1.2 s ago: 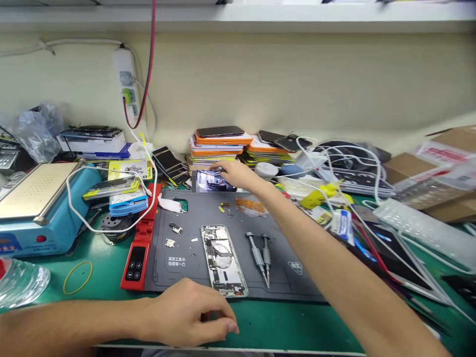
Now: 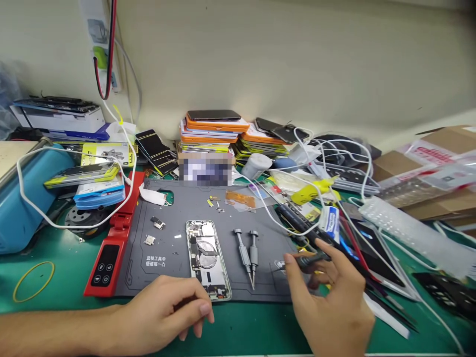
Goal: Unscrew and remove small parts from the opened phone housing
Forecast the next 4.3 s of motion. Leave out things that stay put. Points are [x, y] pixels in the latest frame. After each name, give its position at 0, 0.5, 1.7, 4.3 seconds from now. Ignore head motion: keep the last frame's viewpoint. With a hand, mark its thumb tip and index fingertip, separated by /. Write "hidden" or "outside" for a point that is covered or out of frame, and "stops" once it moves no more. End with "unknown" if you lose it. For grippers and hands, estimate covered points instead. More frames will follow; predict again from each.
grey precision screwdriver: [306, 261] [275, 293] [255, 291] [219, 299]
left hand: [212, 305]/[208, 325] [220, 311]/[224, 313] [219, 319]/[231, 322] [184, 242]/[168, 261]
right hand: [286, 257]/[319, 238] [277, 283]/[293, 259] [262, 287]/[269, 258] [234, 301]/[219, 293]

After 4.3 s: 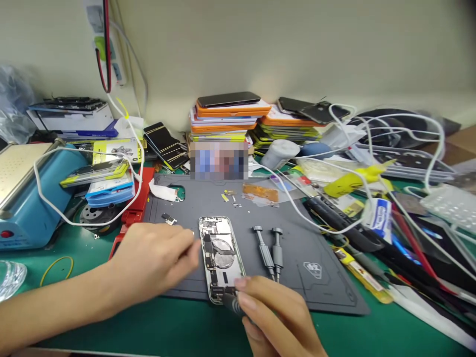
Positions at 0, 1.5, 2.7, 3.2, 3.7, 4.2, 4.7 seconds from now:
grey precision screwdriver: [235, 303] [235, 302] hidden hidden [287, 300] [289, 297] [301, 302]
small silver metal plate: hidden hidden [191, 288] [211, 277] [214, 277] hidden hidden
left hand: [195, 241]/[178, 260] [184, 289]/[187, 292] [174, 291]/[179, 292] [201, 283]/[203, 279] [205, 283]/[210, 274] [198, 279]/[219, 279] [214, 304]/[224, 285]
right hand: [253, 306]/[236, 299] [255, 306]/[250, 297] unknown

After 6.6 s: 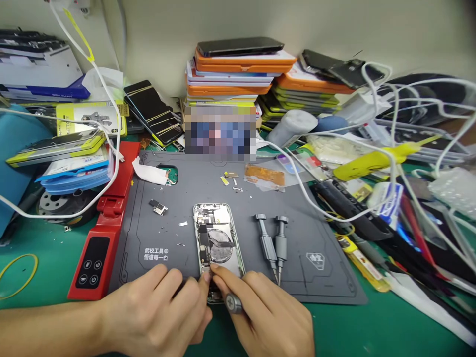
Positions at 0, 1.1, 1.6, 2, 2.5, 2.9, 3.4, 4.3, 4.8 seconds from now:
grey precision screwdriver: [231, 300] [226, 303] [225, 302] [224, 304] [227, 305] [224, 303] [221, 301] [312, 350] [360, 273]
left hand: [205, 306]/[205, 278] [208, 308]/[198, 289] [208, 307]/[194, 296] [209, 307]/[193, 296] [209, 308]/[196, 294] [207, 307]/[199, 288] [201, 298]/[206, 277] [198, 295]/[198, 282] [201, 306]/[207, 279]
right hand: [221, 279]/[214, 266] [221, 280]/[213, 268] [223, 281]/[212, 268] [223, 283]/[212, 269] [225, 284]/[212, 269] [227, 283]/[213, 270] [221, 281]/[210, 266] [268, 286]/[296, 254] [329, 265]/[403, 239]

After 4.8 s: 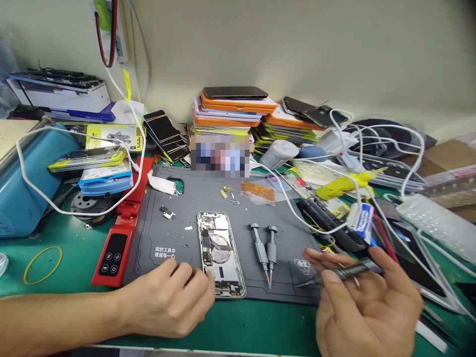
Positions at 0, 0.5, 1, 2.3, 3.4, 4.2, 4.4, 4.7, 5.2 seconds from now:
grey precision screwdriver: [338, 274] [338, 292] [320, 285] [255, 251] hidden [242, 247] stops
grey precision screwdriver: [271, 251] [271, 251] [271, 251] [271, 251] [217, 242] [268, 290] [264, 290] stops
left hand: [206, 300]/[211, 276] [207, 299]/[211, 277] [206, 295]/[209, 276] [202, 294]/[207, 279] [203, 287]/[201, 283] [215, 290]/[208, 275] [215, 289]/[208, 274] [214, 288]/[209, 273] [208, 286]/[209, 273]
right hand: [314, 267]/[369, 246] [315, 280]/[362, 267] [311, 277]/[341, 263] [250, 247]/[253, 244] [232, 249]/[226, 232] [265, 287]/[296, 261] [260, 288]/[293, 262] [260, 287]/[292, 262] [260, 286]/[289, 260]

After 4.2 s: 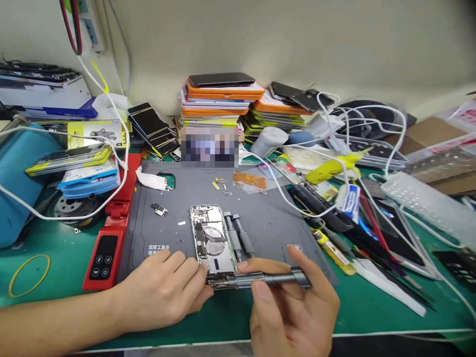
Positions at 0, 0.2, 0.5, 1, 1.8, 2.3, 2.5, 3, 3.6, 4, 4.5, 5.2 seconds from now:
grey precision screwdriver: [260, 280] [257, 281] [257, 278] [257, 278] [256, 279] [257, 281] [257, 280] [305, 300] [247, 276] [244, 277] [253, 270] [252, 271]
right hand: [258, 277]/[286, 248] [253, 279]/[284, 250] [253, 278]/[283, 250] [253, 276]/[279, 248] [252, 279]/[284, 250] [252, 279]/[285, 250] [252, 279]/[284, 250] [260, 279]/[327, 274] [225, 268]/[241, 252] [232, 277]/[241, 262] [250, 273]/[281, 247] [247, 277]/[276, 250]

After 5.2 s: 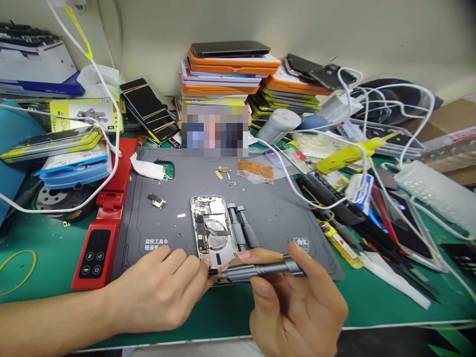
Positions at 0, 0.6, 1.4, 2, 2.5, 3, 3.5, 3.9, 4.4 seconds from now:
grey precision screwdriver: [259, 270] [255, 269] [254, 271] [283, 272] [271, 273] [260, 274] [260, 274] [262, 277] [263, 281]
left hand: [208, 278]/[204, 266] [211, 280]/[204, 264] [211, 287]/[204, 267] [203, 279]/[201, 268] [206, 279]/[205, 265] [204, 279]/[204, 267] [204, 278]/[202, 269] [205, 276]/[203, 267] [212, 287]/[204, 268]
right hand: [253, 275]/[293, 251] [255, 273]/[287, 246] [249, 274]/[286, 248] [269, 272]/[334, 251] unknown

